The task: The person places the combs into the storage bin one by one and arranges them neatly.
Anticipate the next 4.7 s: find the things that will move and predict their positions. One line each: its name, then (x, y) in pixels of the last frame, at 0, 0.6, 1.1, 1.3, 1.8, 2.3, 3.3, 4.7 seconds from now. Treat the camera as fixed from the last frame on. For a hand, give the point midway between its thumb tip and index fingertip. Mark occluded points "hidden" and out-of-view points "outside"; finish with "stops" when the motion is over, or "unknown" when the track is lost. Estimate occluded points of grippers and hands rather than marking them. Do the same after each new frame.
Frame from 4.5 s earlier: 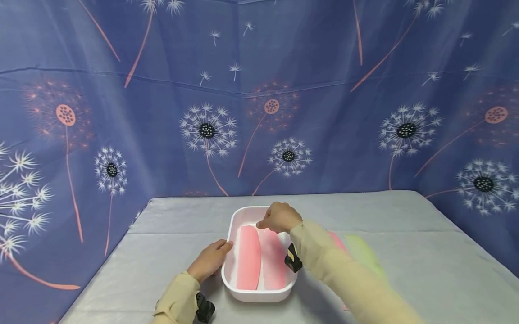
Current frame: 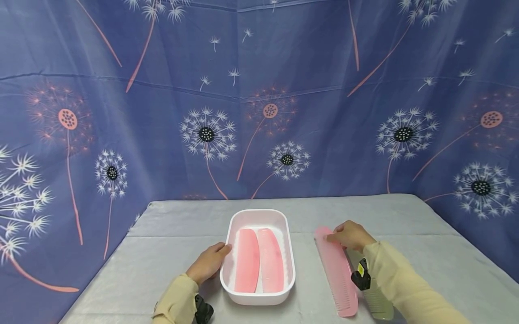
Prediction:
pink comb: (337, 270) (338, 267) (336, 259) (332, 253) (317, 237) (294, 228) (270, 251) (271, 259)
right hand: (337, 239) (337, 240) (336, 232) (333, 224) (319, 208) (298, 202) (273, 222) (281, 229)

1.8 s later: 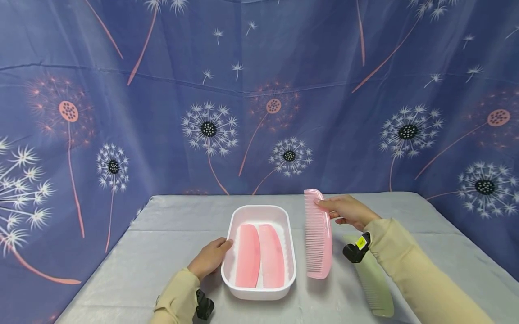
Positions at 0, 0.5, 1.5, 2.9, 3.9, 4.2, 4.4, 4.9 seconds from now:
pink comb: (319, 234) (296, 225) (271, 247) (273, 255) stops
right hand: (322, 205) (300, 199) (275, 219) (283, 225) (313, 218) (319, 219) (325, 219) (340, 222)

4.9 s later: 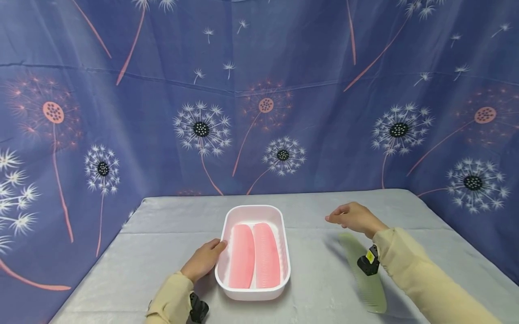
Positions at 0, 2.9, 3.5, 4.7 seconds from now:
pale green comb: (365, 274) (358, 270) (350, 263) (310, 233)
right hand: (334, 221) (362, 248) (353, 238) (316, 214)

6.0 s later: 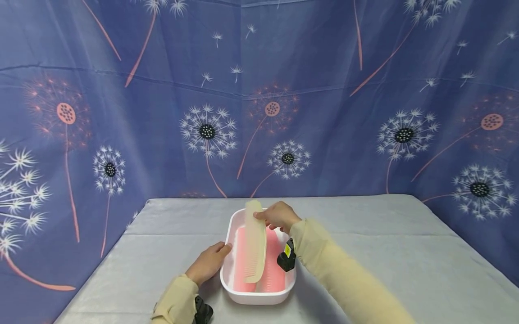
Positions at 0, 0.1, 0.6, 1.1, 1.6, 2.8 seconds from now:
pale green comb: (255, 242) (253, 244) (246, 250) (246, 257) stops
right hand: (261, 220) (259, 222) (253, 232) (256, 240) (256, 241) unknown

